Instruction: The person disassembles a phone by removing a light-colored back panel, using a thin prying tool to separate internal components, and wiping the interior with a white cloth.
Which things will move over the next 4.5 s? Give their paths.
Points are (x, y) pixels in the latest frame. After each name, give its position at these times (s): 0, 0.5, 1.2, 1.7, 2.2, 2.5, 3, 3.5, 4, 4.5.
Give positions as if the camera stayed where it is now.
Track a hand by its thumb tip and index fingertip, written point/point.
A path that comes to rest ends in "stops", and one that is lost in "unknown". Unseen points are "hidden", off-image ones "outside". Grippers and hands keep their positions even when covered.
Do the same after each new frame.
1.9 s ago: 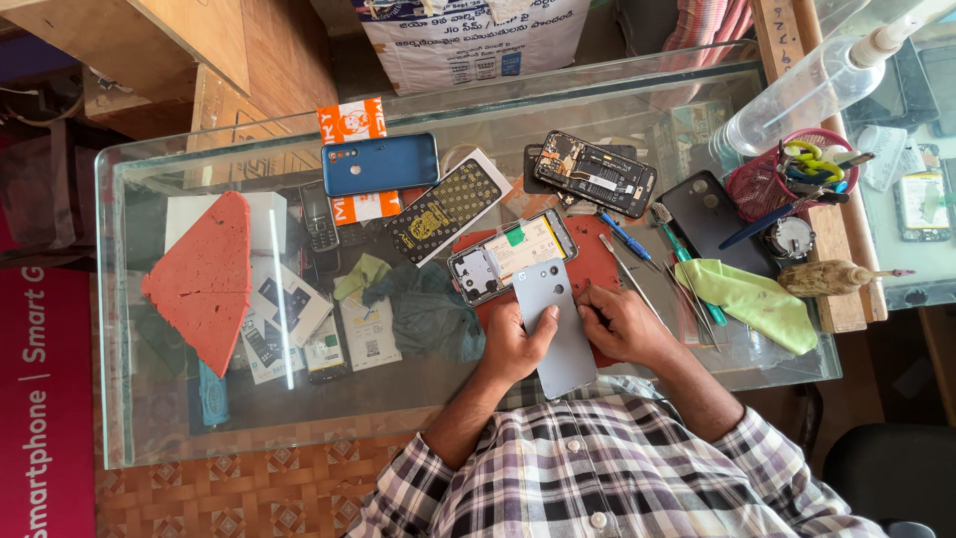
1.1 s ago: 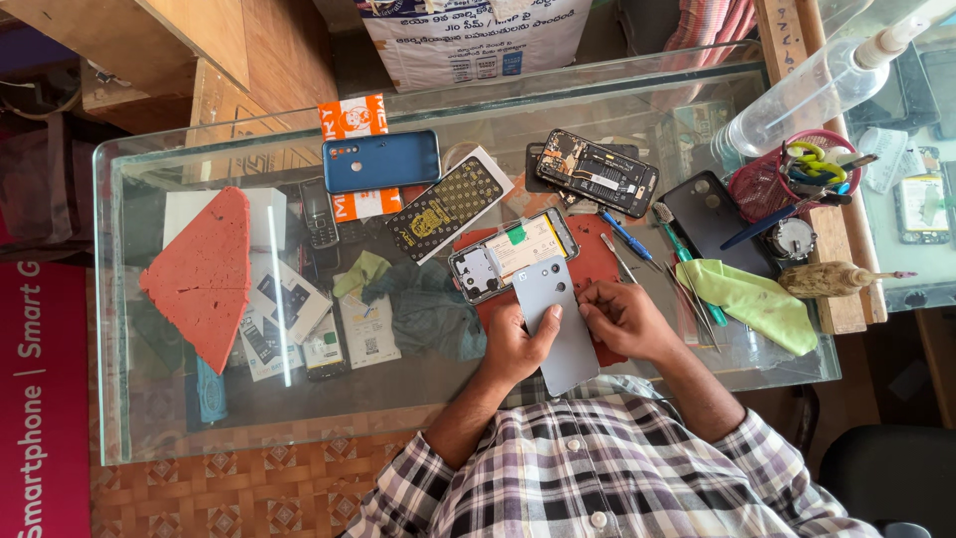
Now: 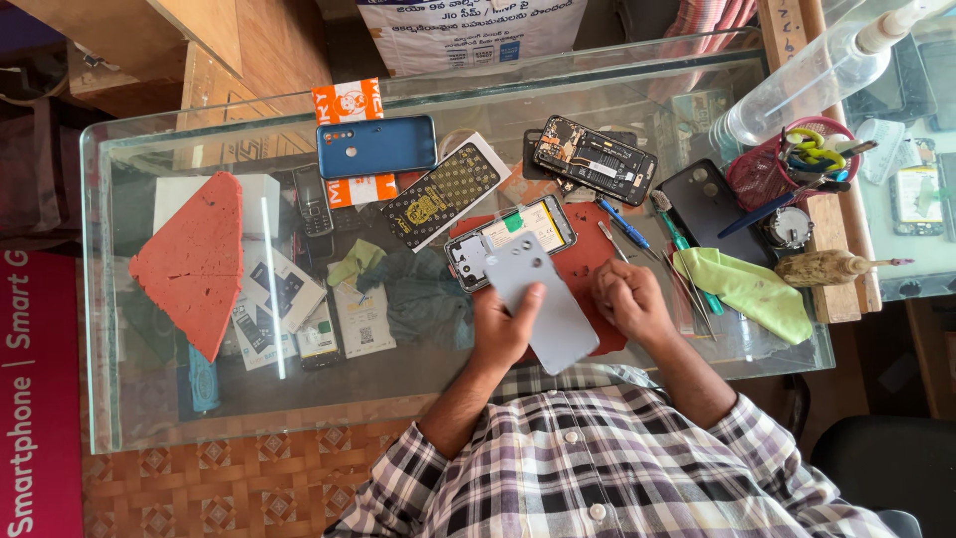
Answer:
thin metal prying tool: (632, 267) (632, 267) (626, 273) (621, 329) (615, 328) (613, 330) (612, 328) (610, 323) (608, 322) (615, 333)
left hand: (538, 287)/(540, 291) (526, 350)/(522, 354) (581, 326)/(569, 288) (572, 326)/(581, 298) (577, 328)/(580, 299) (580, 326)/(579, 300) (581, 323)/(574, 285) stops
right hand: (607, 276)/(606, 293) (677, 271)/(691, 261) (639, 286)/(649, 283) (637, 358)/(617, 316) (622, 369)/(614, 320) (623, 373)/(615, 323) (614, 364)/(607, 317) (610, 359)/(605, 311) (611, 357)/(603, 310) (621, 377)/(612, 323)

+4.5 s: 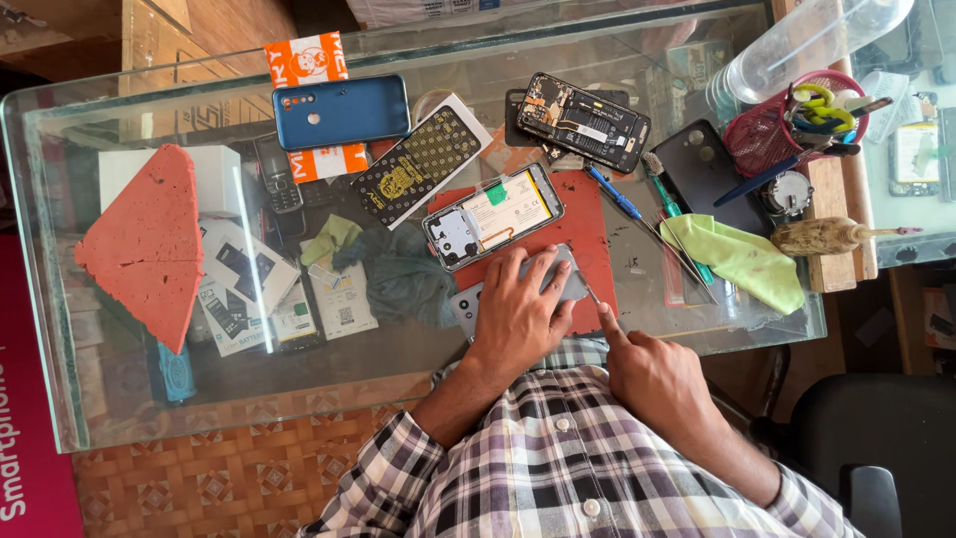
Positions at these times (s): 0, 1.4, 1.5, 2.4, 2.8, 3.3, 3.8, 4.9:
light-colored phone back panel: (520, 293) (556, 370) (553, 375) (526, 342) (543, 339) (493, 296) (511, 302) (537, 306)
thin metal prying tool: (608, 315) (653, 325) (661, 334) (631, 385) (708, 416) (647, 333) (651, 343) (606, 322)
left hand: (570, 304)/(563, 264) (574, 377)/(553, 364) (560, 389)/(549, 383) (567, 377)/(561, 376) (544, 349)/(538, 344) (481, 330)/(484, 350) (525, 333)/(503, 280) (536, 286)/(535, 277)
right hand: (614, 358)/(604, 304) (627, 305)/(640, 302) (636, 297)/(640, 295) (591, 404)/(588, 363) (662, 363)/(654, 369) (609, 304)/(609, 288) (616, 307)/(616, 298) (568, 296)/(562, 277)

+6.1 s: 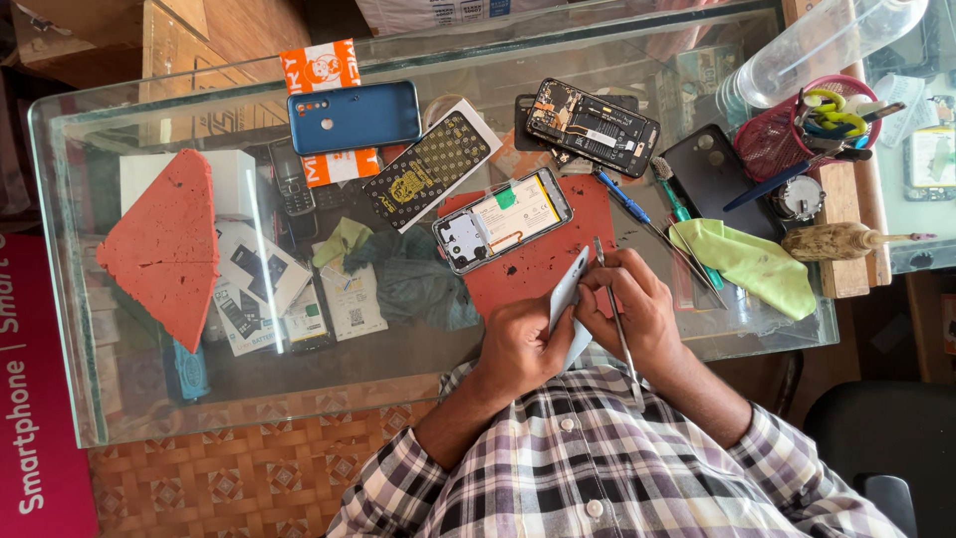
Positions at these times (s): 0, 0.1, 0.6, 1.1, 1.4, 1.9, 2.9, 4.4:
light-colored phone back panel: (568, 306) (571, 309) (568, 310) (564, 310) (562, 310) (562, 311) (551, 310) (530, 304)
thin metal prying tool: (620, 324) (621, 324) (631, 323) (642, 317) (642, 313) (646, 308) (692, 315) (666, 313)
left hand: (569, 309)/(568, 310) (570, 312)/(571, 309) (572, 307)/(570, 314) (564, 302)/(559, 316) (561, 303)/(552, 321) (562, 302)/(551, 320) (552, 297)/(536, 324) (527, 282)/(526, 299)
right hand: (583, 292)/(591, 279) (586, 292)/(596, 279) (603, 283)/(609, 279) (607, 275)/(602, 277) (610, 272)/(603, 275) (615, 271)/(609, 276) (652, 272)/(651, 280) (627, 256)/(642, 267)

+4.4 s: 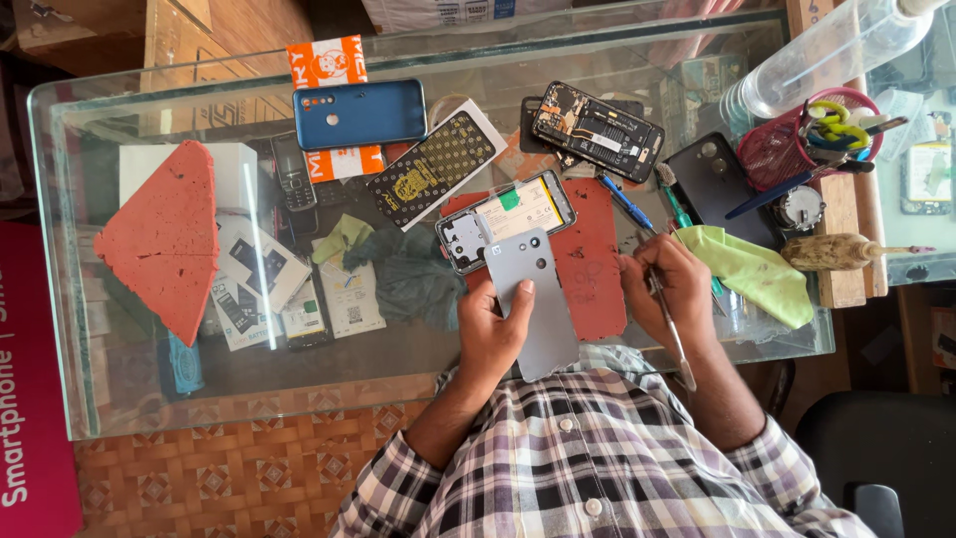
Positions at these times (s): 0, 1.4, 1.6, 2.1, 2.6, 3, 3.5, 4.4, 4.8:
light-colored phone back panel: (532, 305) (545, 311) (546, 311) (546, 312) (544, 309) (542, 311) (547, 308) (559, 313) (560, 313)
thin metal prying tool: (666, 317) (610, 361) (611, 364) (617, 369) (607, 355) (607, 353) (625, 339) (649, 339) (649, 339)
left hand: (529, 283)/(528, 300) (552, 308)/(546, 274) (552, 306)/(546, 274) (554, 307)/(548, 273) (550, 305)/(544, 272) (549, 306)/(543, 272) (554, 309)/(549, 271) (569, 316)/(571, 277) (570, 315)/(573, 278)
right hand: (629, 260)/(643, 271) (581, 325)/(578, 308) (582, 328)/(581, 312) (583, 325)/(582, 312) (575, 313)/(577, 304) (573, 314)/(574, 305) (591, 295)/(583, 288) (597, 292)/(596, 292) (599, 292)/(600, 294)

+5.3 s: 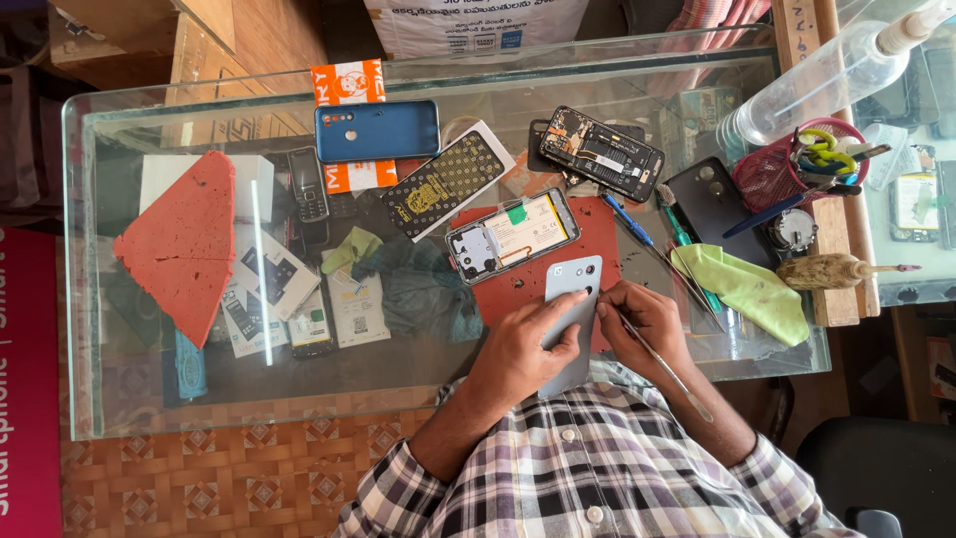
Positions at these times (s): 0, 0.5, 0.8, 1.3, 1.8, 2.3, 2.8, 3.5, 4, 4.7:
thin metal prying tool: (657, 356) (660, 356) (659, 354) (663, 355) (663, 356) (663, 356) (663, 360) (672, 361) stops
left hand: (578, 329)/(581, 293) (579, 330)/(585, 294) (582, 332)/(591, 299) (583, 332)/(591, 297) (584, 333)/(593, 299) (585, 333)/(596, 300) (584, 336)/(595, 301) (586, 341)/(597, 307) stops
right hand: (604, 307)/(606, 309) (607, 308)/(608, 311) (610, 304)/(608, 309) (613, 306)/(611, 307) (613, 305)/(612, 308) (613, 309)/(614, 311) (614, 310)/(615, 314) (618, 311)/(616, 317) stops

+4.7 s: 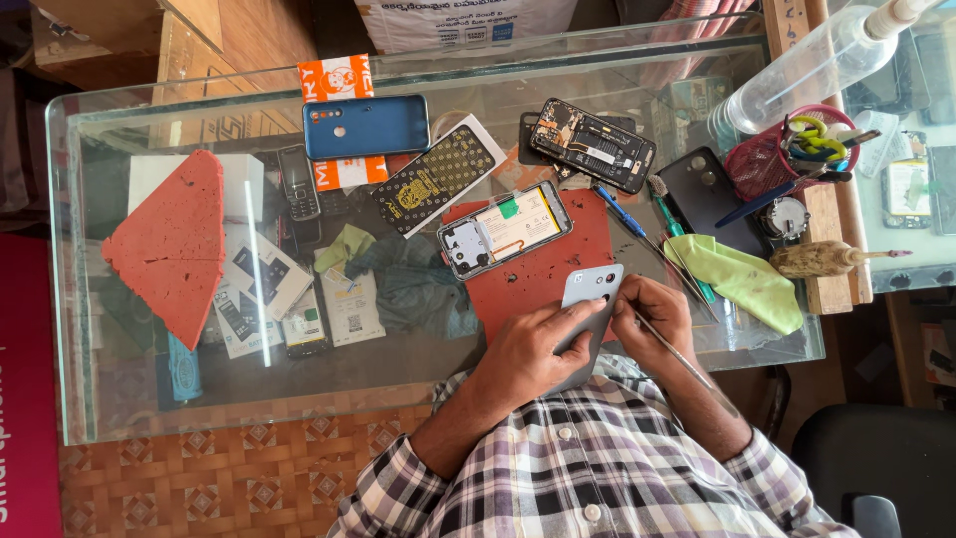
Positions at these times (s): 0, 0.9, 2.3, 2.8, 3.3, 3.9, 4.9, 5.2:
light-colored phone back panel: (580, 330) (529, 303) (524, 306) (400, 308) (399, 316) (400, 310) stops
thin metal prying tool: (677, 354) (709, 306) (681, 357) (659, 289) (668, 282) stops
light green cloth: (738, 278) (738, 278) (738, 278) (738, 278) (738, 278) (738, 278) (721, 237) (753, 221)
left hand: (587, 336)/(600, 300) (524, 299)/(519, 264) (490, 333)/(444, 286) (369, 338)/(362, 316) (356, 314)/(350, 305) (376, 290)/(346, 266) stops
right hand: (621, 302)/(619, 309) (674, 251)/(659, 254) (598, 300)/(605, 329) (663, 260)/(654, 222) (726, 210)/(716, 207) (847, 221)/(832, 211) (731, 240)/(729, 232) (714, 253)/(712, 243)

